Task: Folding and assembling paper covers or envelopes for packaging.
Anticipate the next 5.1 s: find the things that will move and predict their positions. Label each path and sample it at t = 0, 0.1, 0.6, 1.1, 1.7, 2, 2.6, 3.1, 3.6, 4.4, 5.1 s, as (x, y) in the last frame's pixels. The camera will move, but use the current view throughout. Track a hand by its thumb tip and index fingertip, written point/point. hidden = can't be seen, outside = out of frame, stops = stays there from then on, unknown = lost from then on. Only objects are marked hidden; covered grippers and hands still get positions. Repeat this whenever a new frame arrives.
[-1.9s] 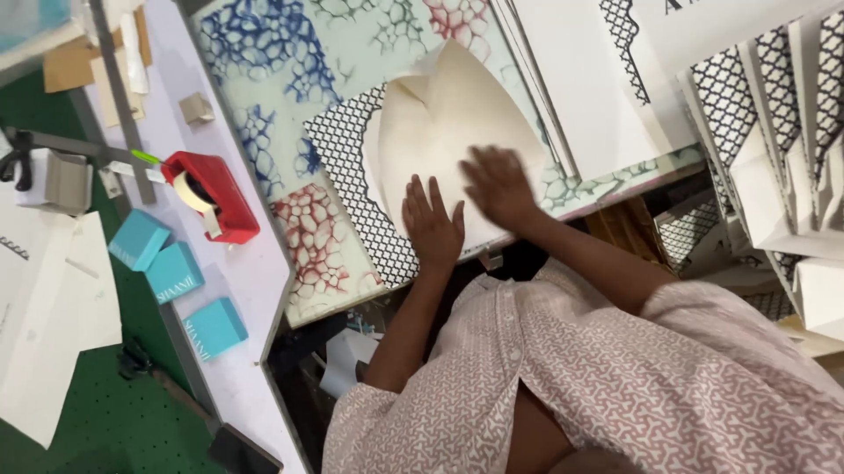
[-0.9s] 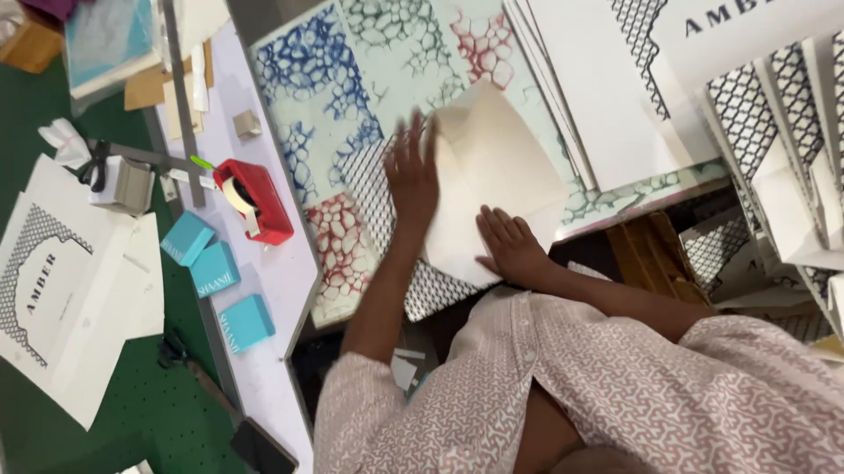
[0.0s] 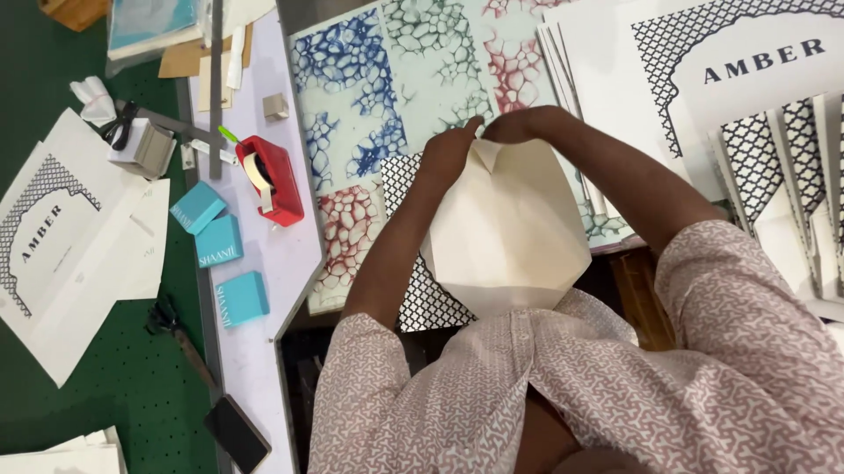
folded white AMBER paper bag with lattice print: (481, 230) (482, 233) (486, 222) (493, 216) (502, 236) (496, 230) (481, 254) (482, 298) (477, 315) (462, 322) (466, 320)
left hand: (468, 140)/(478, 116) (461, 140)/(475, 122) (471, 128)/(473, 131) (472, 123)/(478, 128) (509, 205)/(481, 160) (486, 176)/(464, 148) (482, 234)/(479, 221) (511, 295)/(514, 281) (514, 302)/(498, 294) (458, 292)/(459, 291) (497, 314)/(479, 297)
right hand: (484, 142)/(491, 141) (481, 134)/(495, 133) (509, 145)/(515, 122) (503, 139)/(517, 116) (517, 191)/(523, 149) (511, 155)/(511, 135) (522, 214)/(530, 212) (533, 290)/(527, 259) (539, 302)/(537, 289) (524, 278)/(518, 273) (505, 316)/(505, 300)

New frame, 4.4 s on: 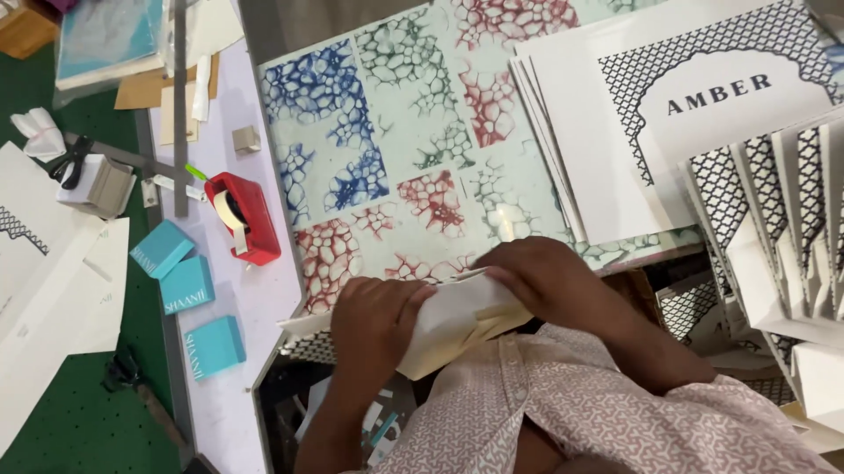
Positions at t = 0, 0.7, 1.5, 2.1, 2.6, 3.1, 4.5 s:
folded white AMBER paper bag with lattice print: (429, 323) (433, 321) (426, 327) (431, 326) (430, 311) (434, 284) (442, 221)
left hand: (424, 292)/(425, 292) (463, 313)/(444, 298) (450, 316)/(438, 301) (458, 309)/(447, 297) (413, 297)/(400, 294) (386, 269)/(361, 248) (438, 186)/(400, 160)
right hand: (486, 277)/(481, 273) (470, 314)/(469, 299) (466, 295)/(476, 287) (475, 293)/(474, 288) (500, 269)/(500, 266) (532, 233)/(527, 233) (488, 220)/(480, 194)

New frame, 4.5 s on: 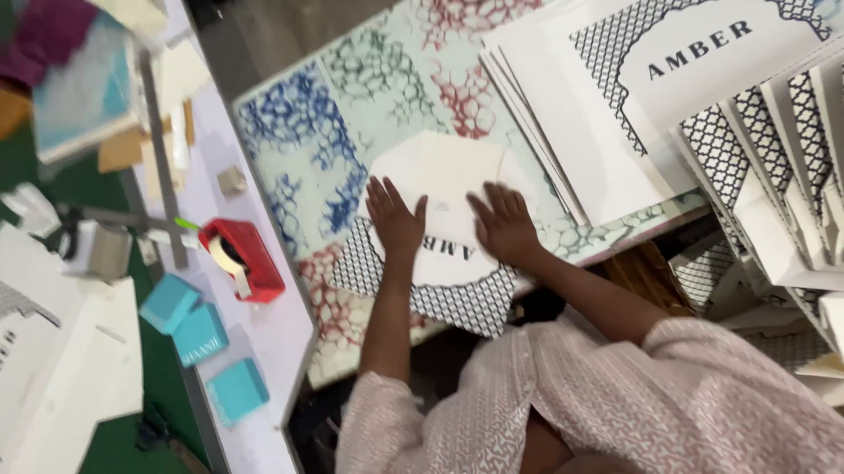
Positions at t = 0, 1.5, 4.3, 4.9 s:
folded white AMBER paper bag with lattice print: (435, 230) (434, 251) (408, 284) (389, 281)
left hand: (427, 196)/(386, 177) (435, 194)/(406, 172) (418, 235)/(398, 219) (406, 220)/(366, 212)
right hand: (479, 222)/(466, 198) (449, 283)/(438, 246) (400, 225)/(394, 217) (433, 275)/(428, 243)

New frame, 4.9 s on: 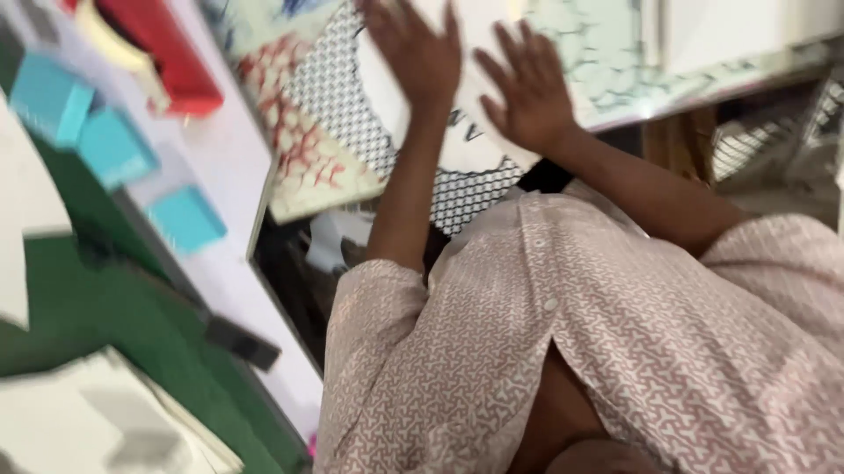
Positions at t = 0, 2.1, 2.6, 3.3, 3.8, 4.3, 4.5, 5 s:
folded white AMBER paper bag with lattice print: (422, 105) hidden hidden outside outside hidden hidden hidden
flat white AMBER paper bag sleeve with lattice print: (752, 26) (752, 26) (752, 26) (752, 26) (752, 26) (752, 26) (752, 26) outside
left hand: (451, 6)/outside (526, 150)/(529, 144) (524, 145)/(529, 138) (536, 143)/(539, 137) (549, 141)/(551, 135) (547, 140)/(551, 135) (549, 142)/(552, 137) (469, 122)/(477, 115)

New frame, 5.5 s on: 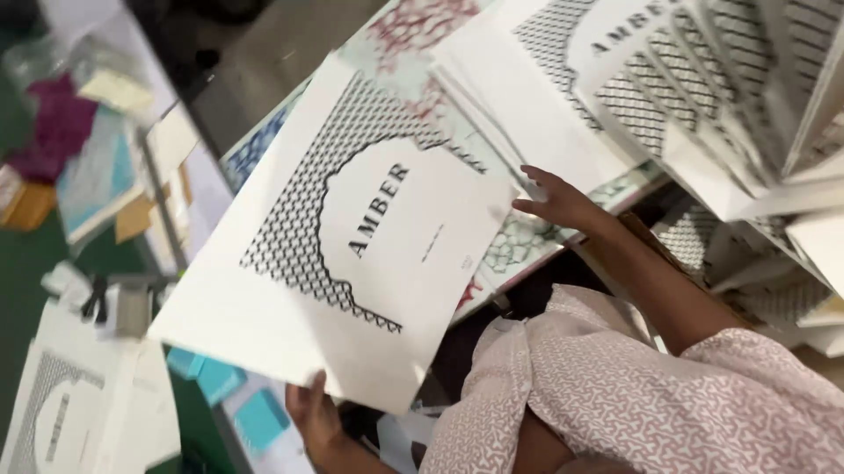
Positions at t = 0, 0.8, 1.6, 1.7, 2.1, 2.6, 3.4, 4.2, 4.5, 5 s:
flat white AMBER paper bag sleeve with lattice print: (356, 237) (423, 261) (440, 286) (434, 289) (404, 320) (299, 410) (275, 276) (269, 285) (222, 308) (300, 310)
left hand: (327, 369)/(311, 355) (275, 328)/(217, 343) (353, 273)/(308, 266) (352, 280)/(310, 270) (349, 287)/(343, 294) (401, 304)/(394, 281) (415, 336)/(407, 340) (434, 315)/(421, 321) (419, 305)/(406, 315) (423, 345)/(412, 311)
right hand: (517, 208)/(529, 168) (552, 208)/(549, 200) (560, 187)/(557, 180) (544, 184)/(544, 180) (474, 204)/(494, 156) (425, 310)/(430, 274) (430, 430)/(420, 408) (587, 426)/(585, 436) (580, 344)/(563, 351) (454, 310)/(477, 289)

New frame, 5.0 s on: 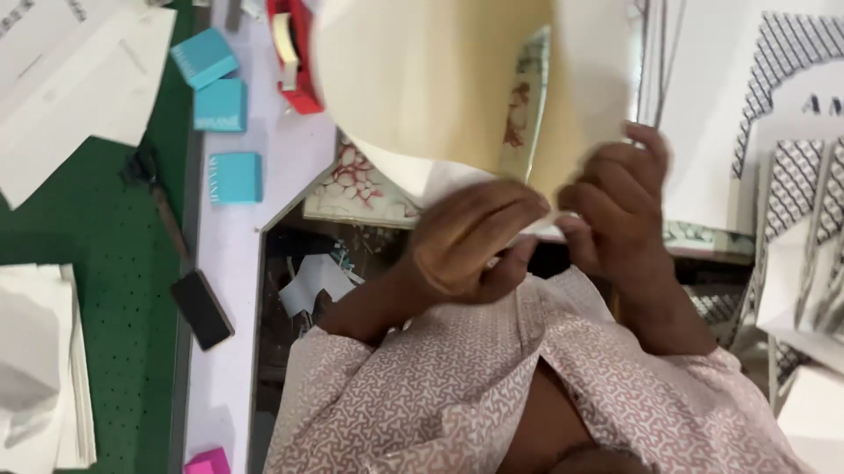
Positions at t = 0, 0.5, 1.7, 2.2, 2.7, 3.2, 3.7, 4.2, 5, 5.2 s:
flat white AMBER paper bag sleeve with lattice print: (481, 99) (494, 117) (518, 99) (579, 83) (563, 177) (564, 151) (546, 42) (541, 41) (510, 98) (506, 104)
left hand: (519, 232)/(533, 190) (551, 254)/(539, 214) (532, 230)/(525, 217) (528, 253)/(471, 222) (351, 236)/(355, 221) (482, 267)/(433, 242) (402, 170)/(382, 129) (432, 173)/(421, 158) (426, 160)/(380, 134) (429, 166)/(384, 141)
right hand: (576, 218)/(581, 210) (638, 239)/(618, 233) (688, 205)/(641, 236) (700, 167)/(659, 178) (739, 120)/(755, 115) (733, 113)/(717, 66) (674, 141)/(689, 97) (691, 169)/(695, 119) (615, 199)/(612, 167) (605, 146)/(622, 113)

